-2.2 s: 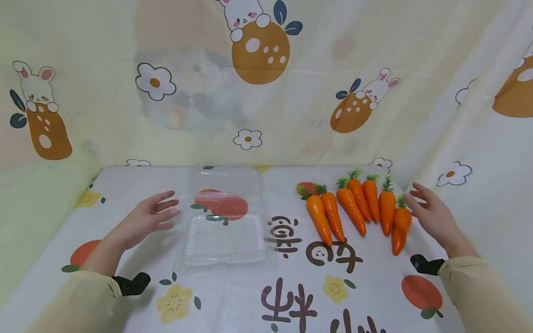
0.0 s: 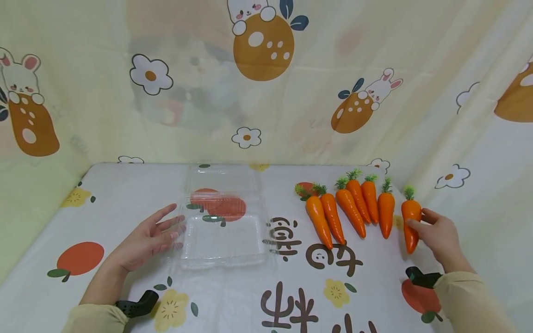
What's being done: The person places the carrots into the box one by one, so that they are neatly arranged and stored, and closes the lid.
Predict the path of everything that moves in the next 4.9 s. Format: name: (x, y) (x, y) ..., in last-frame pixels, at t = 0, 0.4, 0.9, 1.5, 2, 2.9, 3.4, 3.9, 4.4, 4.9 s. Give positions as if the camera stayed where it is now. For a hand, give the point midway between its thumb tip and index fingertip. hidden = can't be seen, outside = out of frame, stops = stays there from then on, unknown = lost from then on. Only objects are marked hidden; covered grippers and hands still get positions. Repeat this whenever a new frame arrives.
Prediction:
orange toy carrot: (411, 223) (403, 208) (367, 188) (311, 186) (273, 198) (239, 229) (233, 241) (227, 248) stops
right hand: (420, 212) (408, 195) (372, 178) (317, 177) (279, 190) (240, 224) (235, 238) (230, 243) (232, 245) (242, 238)

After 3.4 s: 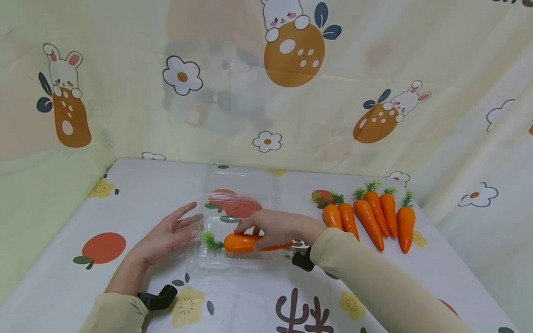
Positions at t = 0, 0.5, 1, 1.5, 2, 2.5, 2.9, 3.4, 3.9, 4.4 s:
right hand: (254, 240) (248, 245) (250, 247) (260, 241) (274, 227) (310, 212) (342, 210) (379, 213) (406, 211) (415, 215)

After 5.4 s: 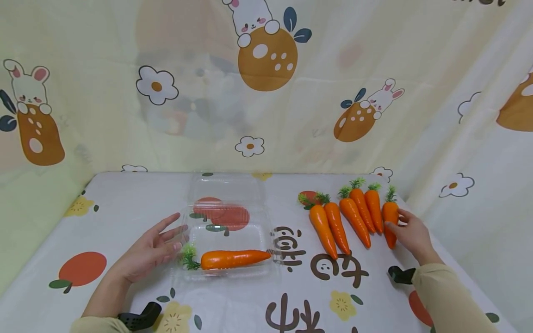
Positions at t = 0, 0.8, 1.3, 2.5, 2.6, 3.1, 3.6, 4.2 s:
orange toy carrot: (391, 222) (391, 222) (392, 222) (397, 192) (393, 189) (363, 181) (325, 187) (285, 199)
right hand: (397, 215) (397, 218) (399, 218) (403, 188) (399, 185) (373, 179) (340, 185) (304, 198)

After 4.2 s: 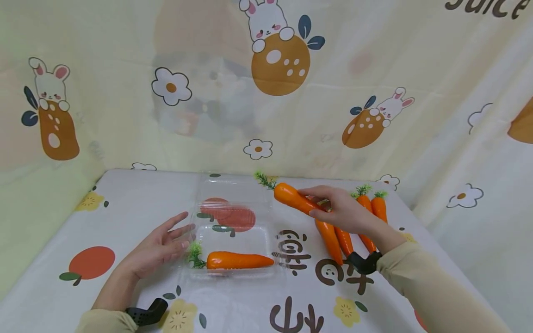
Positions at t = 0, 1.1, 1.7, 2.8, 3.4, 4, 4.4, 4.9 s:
orange toy carrot: (300, 203) (250, 228) (241, 235) (239, 243) stops
right hand: (312, 202) (264, 226) (254, 231) (251, 242) (253, 243) (258, 238) (268, 222) (301, 206)

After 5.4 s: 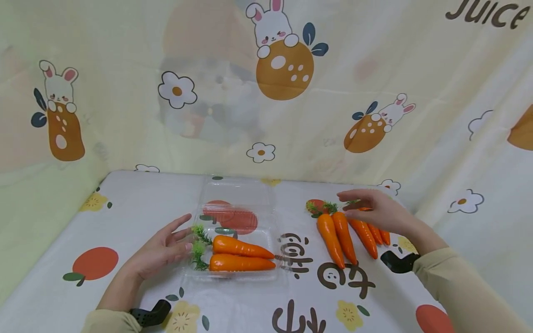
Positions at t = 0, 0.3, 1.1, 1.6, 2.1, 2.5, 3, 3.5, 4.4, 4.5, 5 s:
orange toy carrot: (384, 231) (384, 231) (384, 231) (384, 231) (384, 231) (384, 231) (384, 231) (386, 220) (385, 220) (385, 220) (393, 219)
right hand: (347, 205) (369, 204) (400, 202) (404, 202) (399, 209) (395, 216) (392, 219) (389, 222) (389, 222) (389, 222) (396, 221)

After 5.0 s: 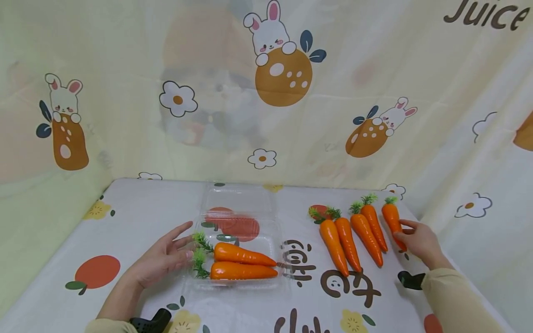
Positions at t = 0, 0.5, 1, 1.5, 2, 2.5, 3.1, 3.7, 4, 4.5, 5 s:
orange toy carrot: (393, 224) (398, 218) (387, 208) (361, 200) (328, 203) (300, 213) (272, 227) (254, 236) (248, 237) (244, 236) (243, 238)
right hand: (400, 226) (406, 221) (395, 211) (371, 204) (342, 207) (318, 216) (290, 228) (273, 235) (266, 234) (261, 233) (259, 237)

